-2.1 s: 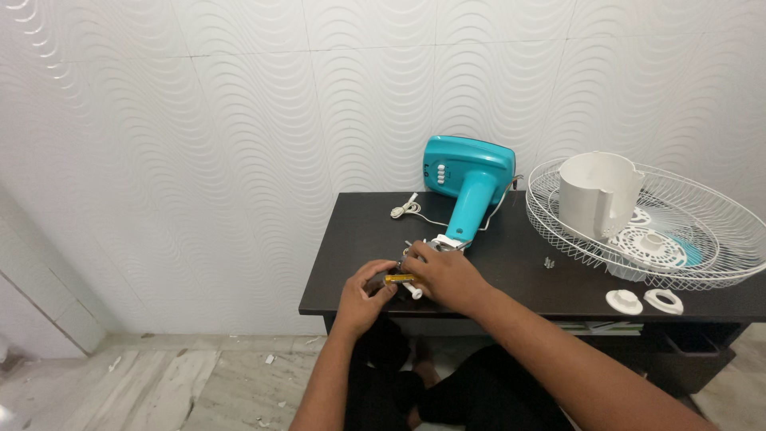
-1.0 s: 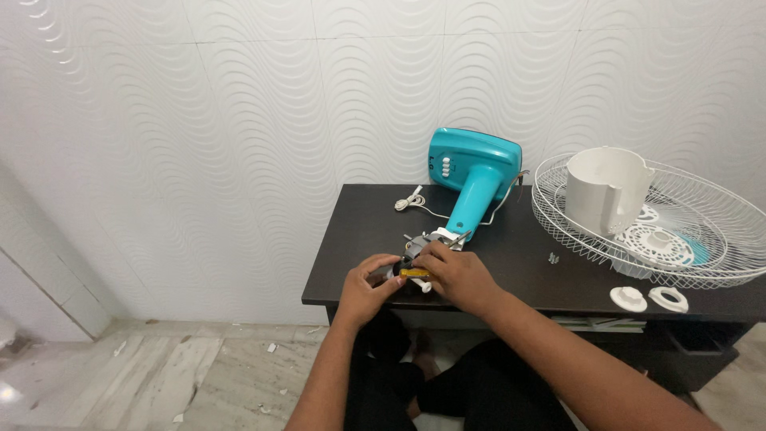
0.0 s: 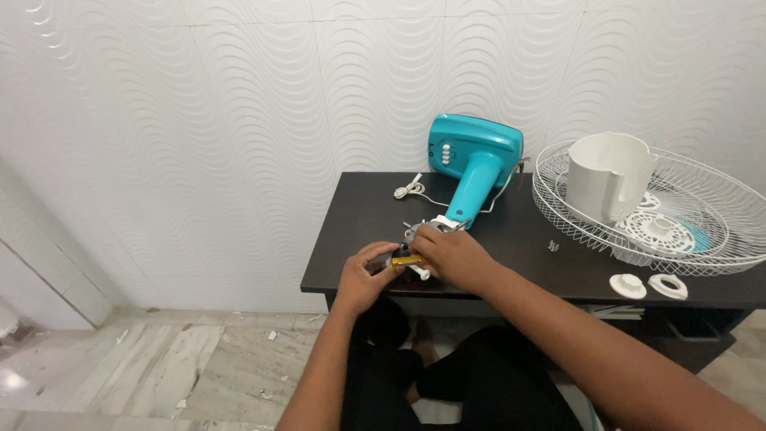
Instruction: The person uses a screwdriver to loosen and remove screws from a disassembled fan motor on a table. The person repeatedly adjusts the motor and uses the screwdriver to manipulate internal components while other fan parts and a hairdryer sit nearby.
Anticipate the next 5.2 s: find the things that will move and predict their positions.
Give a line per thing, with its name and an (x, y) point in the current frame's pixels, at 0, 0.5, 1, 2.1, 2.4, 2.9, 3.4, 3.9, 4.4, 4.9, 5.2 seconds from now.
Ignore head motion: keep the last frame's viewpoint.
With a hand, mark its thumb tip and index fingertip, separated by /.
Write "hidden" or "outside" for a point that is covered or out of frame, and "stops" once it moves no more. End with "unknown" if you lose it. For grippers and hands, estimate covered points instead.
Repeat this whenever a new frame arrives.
yellow-handled screwdriver: (407, 260) (402, 254) (402, 252) (404, 260) (405, 262) (461, 260) (537, 257) (539, 257) (498, 285) (496, 270) (503, 263)
grey metal fan motor: (419, 236) (419, 256) (421, 257) (414, 237) (416, 236) (425, 246) stops
right hand: (421, 269)/(416, 252) (415, 256)/(412, 241) (422, 258)/(410, 242) (416, 264)/(409, 242) (416, 261)/(414, 251) (457, 267)/(463, 249) (532, 266)/(537, 262) (531, 267)/(538, 260) (496, 294)/(515, 277) (495, 282)/(515, 271) (503, 276)/(519, 273)

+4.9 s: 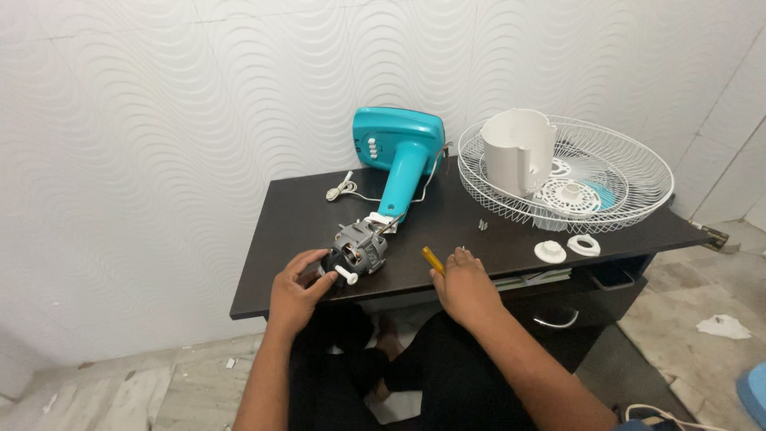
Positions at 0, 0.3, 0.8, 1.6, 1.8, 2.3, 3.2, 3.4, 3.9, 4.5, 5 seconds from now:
yellow-handled screwdriver: (433, 260) (440, 252) (456, 239) (454, 240) (453, 241) (454, 247) (437, 245) (437, 240) (439, 231) stops
white oscillation knob with black gearbox cover: (343, 273) (345, 273) (346, 273) (346, 275) (346, 276) (328, 266) (342, 269) stops
left hand: (334, 275)/(328, 251) (335, 275)/(328, 252) (336, 275)/(331, 252) (334, 279)/(327, 257) (334, 279)/(326, 256) (323, 266)/(319, 240) (335, 286)/(317, 257) (358, 344)/(334, 327) (343, 371)/(332, 404) (351, 378)/(329, 401) (353, 295)/(323, 278)
right hand: (433, 272)/(452, 257) (441, 264)/(456, 258) (458, 250)/(468, 238) (457, 250)/(468, 236) (456, 251)/(465, 235) (456, 255)/(463, 239) (445, 259)/(443, 237) (445, 252)/(442, 233) (445, 243)/(445, 230) (443, 243)/(443, 229) (438, 243)/(442, 231)

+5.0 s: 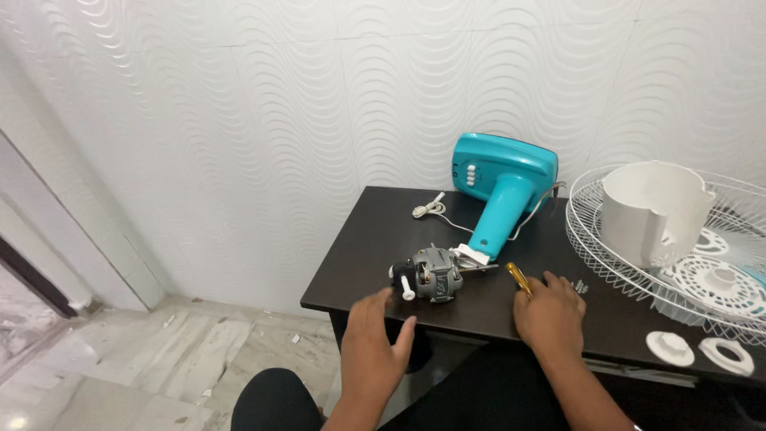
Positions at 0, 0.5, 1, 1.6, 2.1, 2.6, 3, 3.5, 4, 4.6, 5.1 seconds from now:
yellow-handled screwdriver: (519, 279) (518, 280) (513, 279) (505, 277) (499, 279) (489, 272) (490, 276) (488, 274) (491, 272) (484, 274) (492, 275)
grey metal fan motor: (432, 274) (433, 271) (424, 271) (422, 270) (419, 271) (418, 265) (419, 266) (417, 260) stops
white oscillation knob with black gearbox cover: (406, 286) (402, 278) (392, 272) (395, 273) (395, 273) (394, 270) (397, 268) (383, 270) (367, 270) (400, 285) (402, 281)
left hand: (412, 322)/(387, 294) (415, 290)/(406, 247) (404, 286)/(385, 248) (407, 283)/(387, 263) (396, 278)/(386, 265) (393, 286)/(392, 262) (396, 274)/(398, 256) (388, 268)/(386, 258) (360, 269)/(369, 266) (393, 279)/(400, 274) (403, 277)/(413, 263)
right hand: (523, 294)/(531, 281) (524, 294)/(531, 279) (518, 294)/(528, 276) (514, 286)/(518, 279) (488, 277)/(496, 285) (487, 279)/(493, 268) (487, 285)/(497, 282) (487, 281)/(497, 278) (488, 279)/(500, 281) (481, 281)/(496, 284) (484, 277)/(502, 287)

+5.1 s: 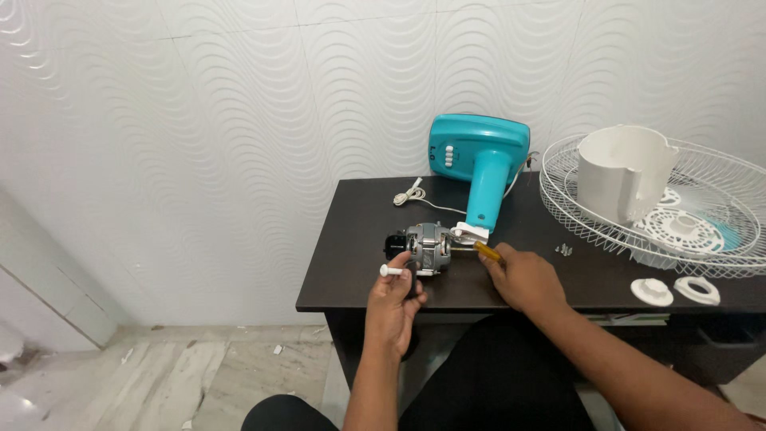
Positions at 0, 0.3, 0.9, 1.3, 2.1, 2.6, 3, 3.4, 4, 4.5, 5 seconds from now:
white oscillation knob with black gearbox cover: (403, 274) (410, 271) (412, 275) (411, 283) (414, 263) (433, 282) (429, 281) (410, 274) (415, 270) (416, 282) (400, 281)
left hand: (404, 270)/(411, 254) (403, 287)/(411, 251) (377, 264)/(406, 257) (373, 269)/(406, 265) (379, 253)/(412, 252) (436, 279)/(436, 272) (431, 283)/(422, 273) (409, 276)/(415, 265) (414, 272)/(410, 270) (418, 280)/(413, 274) (402, 283)/(395, 278)

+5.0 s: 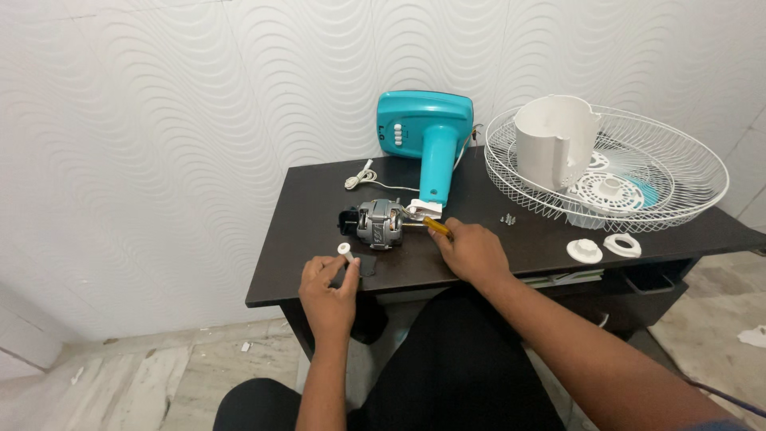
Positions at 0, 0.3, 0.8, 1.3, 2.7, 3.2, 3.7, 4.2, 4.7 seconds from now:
yellow-handled screwdriver: (438, 226) (436, 227) (436, 227) (435, 228) (437, 229) (434, 225) (435, 235) (441, 246) (472, 247)
white oscillation knob with black gearbox cover: (353, 261) (363, 256) (361, 263) (370, 266) (371, 264) (392, 266) (402, 259) (411, 262) (436, 258)
left hand: (355, 263)/(348, 259) (365, 257)/(359, 256) (366, 262)/(353, 250) (372, 270)/(364, 264) (386, 286)/(370, 249) (407, 292)/(401, 253) (410, 290)/(411, 259) (419, 291)/(408, 259) (420, 289)/(405, 257)
right hand: (431, 231)/(450, 243) (430, 231)/(447, 241) (430, 231)/(448, 240) (430, 233)/(449, 242) (432, 233)/(449, 241) (429, 230)/(446, 238) (423, 243)/(446, 248) (433, 264)/(439, 258) (455, 260)/(463, 261)

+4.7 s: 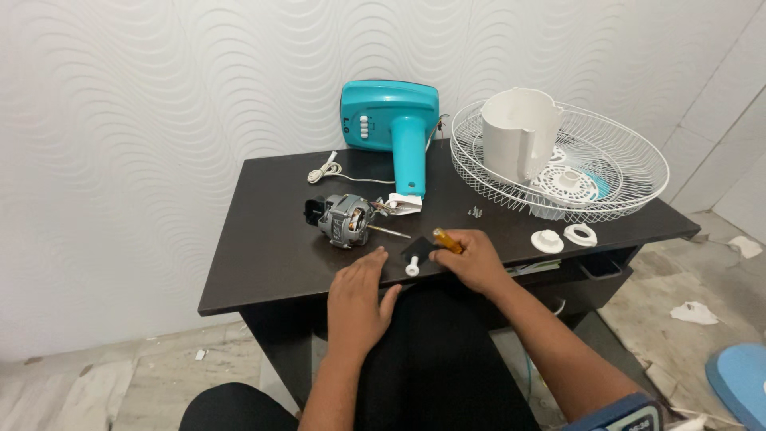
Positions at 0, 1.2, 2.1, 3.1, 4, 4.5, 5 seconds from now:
yellow-handled screwdriver: (448, 242) (462, 227) (403, 206) (407, 206) (416, 200) (413, 201) (408, 201)
grey metal fan motor: (342, 220) (342, 220) (344, 225) (355, 234) (367, 243) (367, 242) (371, 238)
white oscillation knob with black gearbox cover: (416, 255) (502, 222) stops
left hand: (398, 286)/(383, 254) (391, 292)/(386, 261) (327, 212)/(296, 198) (305, 233)/(313, 229) (326, 258)/(326, 244) (327, 252)/(332, 247) (341, 251)/(336, 239)
right hand: (432, 256)/(439, 256) (458, 233)/(464, 221) (392, 206)/(392, 226) (392, 217)/(404, 216) (402, 210)/(408, 209) stops

